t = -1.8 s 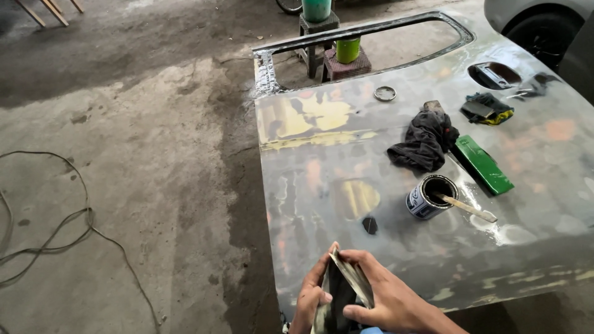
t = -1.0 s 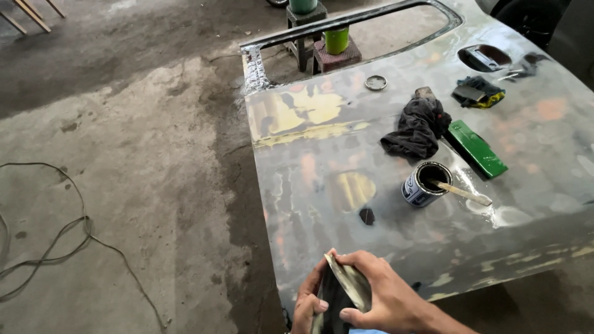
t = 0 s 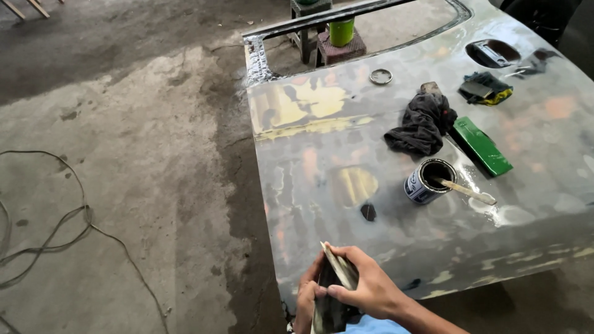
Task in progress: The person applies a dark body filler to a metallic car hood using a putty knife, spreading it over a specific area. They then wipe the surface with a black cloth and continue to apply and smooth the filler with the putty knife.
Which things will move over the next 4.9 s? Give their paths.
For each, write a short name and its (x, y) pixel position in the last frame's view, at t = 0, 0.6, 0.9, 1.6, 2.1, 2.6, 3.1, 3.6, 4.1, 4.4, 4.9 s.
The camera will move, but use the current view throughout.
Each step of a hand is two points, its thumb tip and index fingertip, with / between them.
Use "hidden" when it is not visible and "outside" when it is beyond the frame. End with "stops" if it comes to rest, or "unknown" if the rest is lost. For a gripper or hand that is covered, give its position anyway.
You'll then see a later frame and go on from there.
metal putty scraper blade: (327, 297) (332, 287) (348, 282) (351, 242) (358, 262) (384, 287) (390, 287) (379, 295) stops
metal putty scraper blade: (341, 268) (355, 257) (370, 238) (391, 233) (381, 239) (412, 254) (411, 264) (405, 274) (402, 270) (402, 273) (397, 263)
left hand: (318, 291)/(328, 250) (328, 273)/(342, 242) (344, 266)/(357, 234) (302, 237)/(331, 229) (356, 239)/(362, 210) (371, 267)/(380, 244) (377, 281)/(386, 245) (380, 279)/(377, 243) (380, 275)/(386, 244) (378, 275)/(382, 244) (373, 277)/(376, 245)
right hand: (335, 292)/(334, 252) (351, 282)/(349, 242) (362, 259)/(363, 224) (395, 242)/(368, 224) (387, 274)/(369, 225) (415, 276)/(392, 248) (410, 290)/(398, 254) (407, 305)/(392, 258) (403, 296)/(388, 259) (406, 297)/(386, 262) (398, 290)/(385, 253)

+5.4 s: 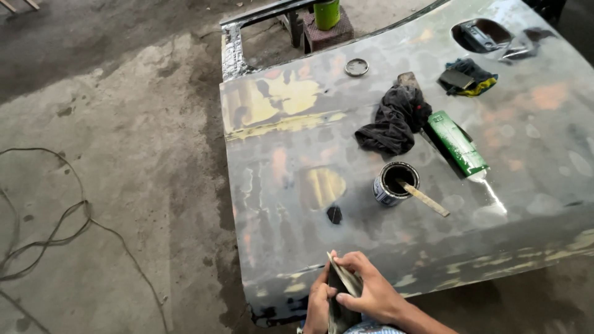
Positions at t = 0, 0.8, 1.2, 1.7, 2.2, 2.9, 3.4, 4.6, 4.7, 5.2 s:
metal putty scraper blade: (337, 302) (340, 301) (325, 306) (312, 284) (290, 310) (267, 323) (281, 333) (312, 315) (327, 315) (340, 295)
metal putty scraper blade: (346, 278) (348, 272) (359, 272) (348, 280) (315, 305) (295, 307) (316, 325) (342, 313) (357, 318) (360, 298)
left hand: (330, 288)/(335, 252) (332, 289)/(336, 252) (312, 273)/(328, 263) (318, 255)/(330, 260) (294, 275)/(303, 289) (268, 285)/(285, 294) (282, 298)/(295, 302) (321, 283)/(329, 293) (335, 283)/(344, 294) (330, 250)/(336, 262)
right hand: (343, 301)/(337, 264) (344, 296)/(339, 261) (372, 265)/(360, 248) (350, 251)/(349, 251) (360, 243)/(384, 223) (289, 294)/(288, 273) (279, 306)/(260, 298) outside/(384, 333) (379, 309)/(374, 300) (386, 278)/(376, 276)

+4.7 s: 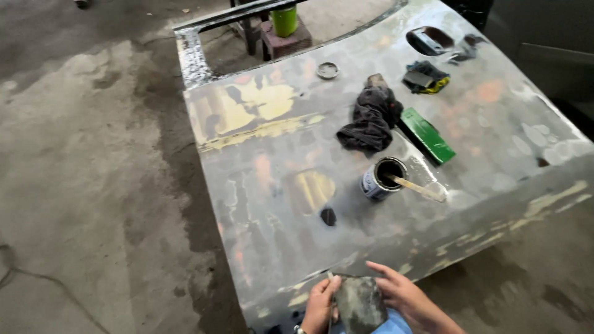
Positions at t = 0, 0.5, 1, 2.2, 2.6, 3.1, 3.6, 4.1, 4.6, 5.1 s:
metal putty scraper blade: (331, 308) (342, 286) hidden (365, 225) (363, 228) (362, 224) (360, 215) (353, 203) (356, 203) (352, 192)
metal putty scraper blade: (360, 303) (363, 283) (355, 246) (420, 216) (434, 216) (444, 209) (426, 209) (448, 211) (443, 211) (478, 211)
wooden stir stick: (417, 188) (417, 188) (417, 188) (411, 178) (420, 175) (424, 169) (409, 172) (422, 168) (421, 172) (447, 165)
left hand: (334, 276)/(342, 285) (326, 245)/(332, 256) (336, 215)/(328, 218) (354, 218)/(351, 216) (350, 221)/(347, 219) (349, 216)/(348, 216) (347, 209)/(346, 210) (340, 197)/(341, 196) (343, 196)/(343, 195) (339, 185)/(339, 186)
right hand: (378, 290)/(371, 284) (384, 259)/(374, 260) (359, 250)/(362, 248) (407, 187)/(409, 177) (416, 181)/(412, 178) (421, 176)/(418, 174) (405, 174)/(400, 177) (432, 169)/(422, 173) (429, 171)/(419, 174) (466, 168)/(452, 170)

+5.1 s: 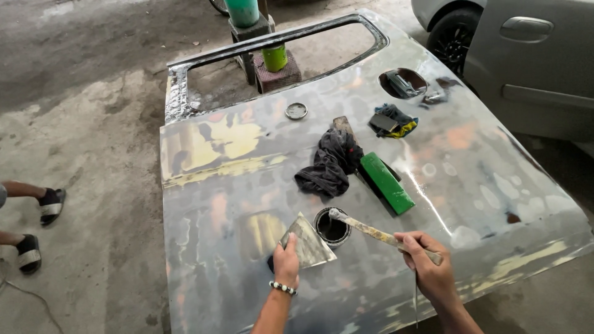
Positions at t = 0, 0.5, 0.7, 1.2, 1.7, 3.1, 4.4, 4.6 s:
metal putty scraper blade: (306, 243) (319, 234) (319, 234) (319, 233) (316, 234) (269, 271) (217, 272) (215, 292)
metal putty scraper blade: (416, 292) (409, 312) (401, 317) (427, 321) (411, 304) hidden (273, 314) (260, 297)
wooden stir stick: (381, 237) (371, 249) (368, 258) (382, 254) (374, 244) (355, 243) stops
left hand: (291, 235)/(295, 234) (295, 224)/(305, 225) (297, 225)/(306, 229) (297, 222)/(305, 222) (295, 224)/(304, 224) (244, 264)/(257, 266) (195, 276)/(210, 286) (204, 291)/(211, 281)
right hand: (407, 239)/(395, 238) (396, 255)/(385, 254) (384, 276)/(378, 266) (409, 273)/(401, 266) (393, 249)/(387, 247) unknown

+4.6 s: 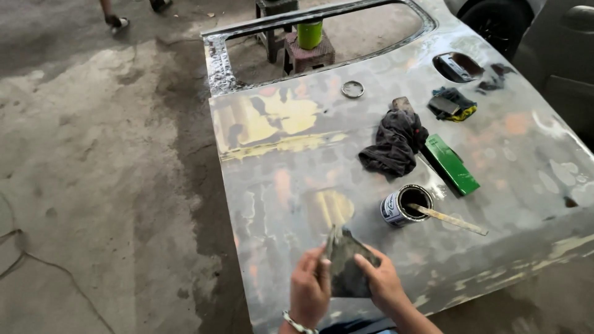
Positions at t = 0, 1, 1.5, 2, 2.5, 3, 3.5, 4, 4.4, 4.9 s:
metal putty scraper blade: (329, 258) (306, 245) (318, 248) (337, 273) (305, 238) (311, 257) (303, 238) (321, 253) (316, 258) (309, 247)
metal putty scraper blade: (351, 266) (361, 257) (351, 226) (363, 242) (348, 268) (349, 219) (350, 264) (349, 217) (326, 185) (318, 187)
left hand: (320, 257)/(321, 248) (281, 238)/(295, 244) (299, 239)/(308, 234) (323, 246)/(335, 242) (298, 243)/(302, 244) (296, 253)/(304, 253) (293, 243)/(298, 245) (321, 261)/(318, 254) (307, 255)/(310, 259) (300, 246)/(305, 249)
right hand: (360, 258)/(353, 248) (374, 249)/(365, 242) (369, 227)/(360, 214) (373, 210)/(367, 218) (355, 261)/(348, 256) (357, 225)/(352, 216) (358, 253)/(350, 248) (358, 202)/(352, 199) (328, 186)/(325, 183) (318, 188)/(315, 187)

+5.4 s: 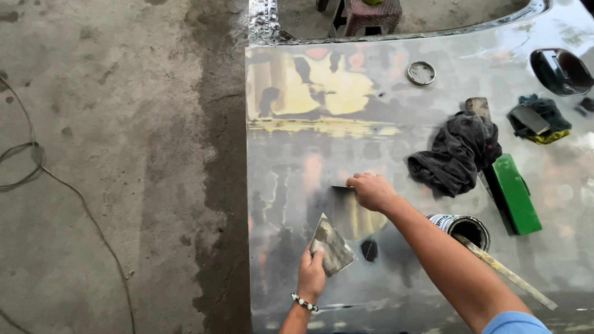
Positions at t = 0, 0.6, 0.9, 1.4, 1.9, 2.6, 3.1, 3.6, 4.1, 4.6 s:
metal putty scraper blade: (331, 246) (330, 244) (330, 246) (331, 251) (333, 250) (328, 249) (330, 243) (333, 244) (341, 249) (343, 252)
metal putty scraper blade: (344, 188) (353, 193) (355, 194) (356, 199) (356, 226) (356, 183) (351, 189) (362, 188) (369, 199) (376, 240)
left hand: (320, 247)/(323, 239) (320, 251)/(312, 225) (319, 256)/(311, 226) (321, 260)/(330, 239) (321, 261)/(330, 241) (316, 257)/(320, 237) (317, 250)/(320, 231) (320, 251)/(322, 232) (329, 256)/(331, 237) (332, 259)/(334, 239)
right hand: (359, 190)/(349, 187) (358, 200)/(347, 188) (359, 203)/(350, 188) (359, 208)/(350, 195) (360, 235)/(350, 222) (365, 188)/(356, 183) (366, 191)/(353, 186) (378, 193)/(366, 188) (379, 205)/(367, 198) (383, 247)/(373, 238)

